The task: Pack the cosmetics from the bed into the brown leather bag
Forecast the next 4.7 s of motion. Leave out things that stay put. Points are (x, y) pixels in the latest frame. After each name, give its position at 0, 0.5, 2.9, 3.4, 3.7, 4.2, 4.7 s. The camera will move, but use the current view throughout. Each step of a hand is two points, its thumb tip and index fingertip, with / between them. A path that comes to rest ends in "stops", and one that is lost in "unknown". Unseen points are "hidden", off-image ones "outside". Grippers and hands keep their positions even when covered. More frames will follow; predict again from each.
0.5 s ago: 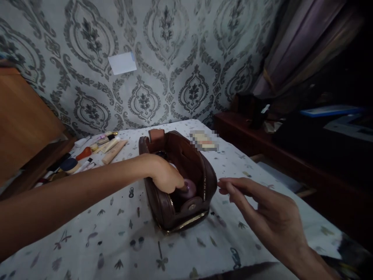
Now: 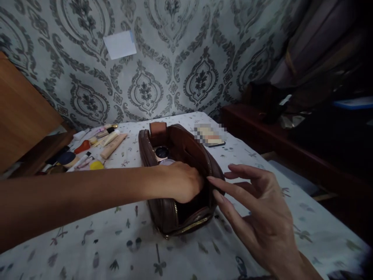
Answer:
right hand: (220, 190)/(209, 178) (219, 189)/(207, 177) (213, 205)/(207, 187) (212, 213)/(202, 211) unknown

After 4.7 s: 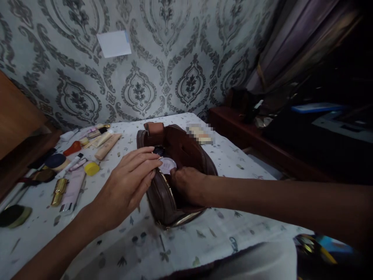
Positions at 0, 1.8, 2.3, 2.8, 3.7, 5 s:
left hand: (152, 173)/(165, 166) (148, 182)/(164, 165) (129, 195)/(138, 185) (116, 200)/(131, 186) (87, 177)/(80, 164) (91, 174)/(92, 161)
right hand: (183, 192)/(175, 187) (211, 158)/(201, 161) unknown

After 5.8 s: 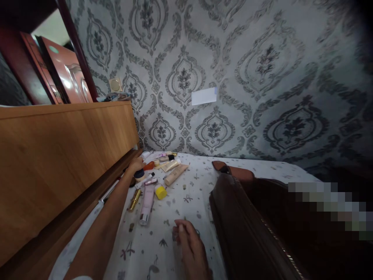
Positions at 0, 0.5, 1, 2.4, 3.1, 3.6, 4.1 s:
orange bottle with silver cap: (149, 166) (149, 166) (149, 163) (172, 219) (171, 222) (173, 221) (180, 216)
left hand: (146, 165)/(144, 162) (149, 167)/(147, 165) (148, 163)/(145, 161) (169, 204)/(170, 202) (171, 208)/(170, 201) (174, 209)/(171, 200) (185, 208)/(180, 200)
right hand: (179, 223)/(173, 224) (182, 223)/(175, 224) (182, 223)/(175, 224) (179, 221)/(177, 221) (171, 229)/(175, 223) (169, 233)/(177, 223) (172, 224)/(180, 220)

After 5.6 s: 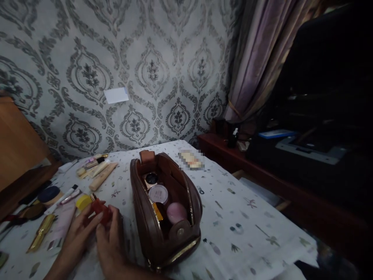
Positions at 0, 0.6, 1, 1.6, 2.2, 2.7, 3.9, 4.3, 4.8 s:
orange bottle with silver cap: (101, 212) (103, 213) (106, 214) (93, 233) (100, 240) (82, 238) (154, 174) (162, 177) (168, 190)
left hand: (104, 215)/(102, 202) (106, 219)/(105, 205) (105, 220)/(107, 207) (102, 229)/(100, 207) (113, 243)/(115, 219) (106, 252)/(113, 222) (119, 233)/(121, 221) (120, 229)/(123, 221) (121, 230)/(124, 224)
right hand: (97, 227)/(107, 207) (104, 223)/(105, 208) (103, 221)/(105, 208) (90, 238)/(76, 231) (99, 227)/(93, 235) (96, 203)/(94, 211) (155, 162)/(149, 168) (162, 166)/(158, 172) (170, 179)/(171, 183)

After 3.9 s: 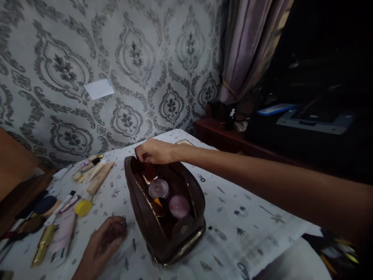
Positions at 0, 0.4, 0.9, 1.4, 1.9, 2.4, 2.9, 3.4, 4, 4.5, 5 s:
orange bottle with silver cap: (150, 170) (159, 173) (168, 187) (171, 190) (172, 191) (174, 186) stops
left hand: (121, 236)/(123, 222) (122, 232)/(125, 222) (123, 233)/(126, 225) (122, 235)/(126, 227) (122, 237)/(127, 228) (122, 236)/(127, 234) (123, 237)/(128, 234) (123, 238)/(128, 236) (123, 240)/(128, 238) (124, 240)/(128, 240) (122, 242)/(126, 238)
right hand: (150, 158)/(144, 166) (158, 161)/(154, 168) (168, 174)/(168, 178) (171, 178)/(169, 184) (169, 179)/(168, 184) (165, 176)/(168, 182) (144, 216)/(142, 221) (172, 185)/(172, 188) (170, 182)/(171, 187) (170, 183)/(169, 186) outside

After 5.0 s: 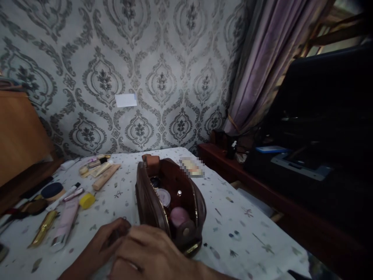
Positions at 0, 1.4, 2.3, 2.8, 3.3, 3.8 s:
beige jar with navy lid: (53, 192) (53, 192) (51, 186) (67, 190) (93, 213) (99, 220)
left hand: (127, 236)/(128, 235) (78, 210)/(80, 201) (59, 184)/(51, 181) (60, 185)/(68, 183) (91, 216)/(96, 197) (96, 226)/(102, 205)
right hand: (115, 261)/(122, 270) (100, 223)/(100, 234) (100, 221)/(101, 233) (100, 222)/(99, 229) (89, 243)/(99, 216) (98, 233)/(99, 216)

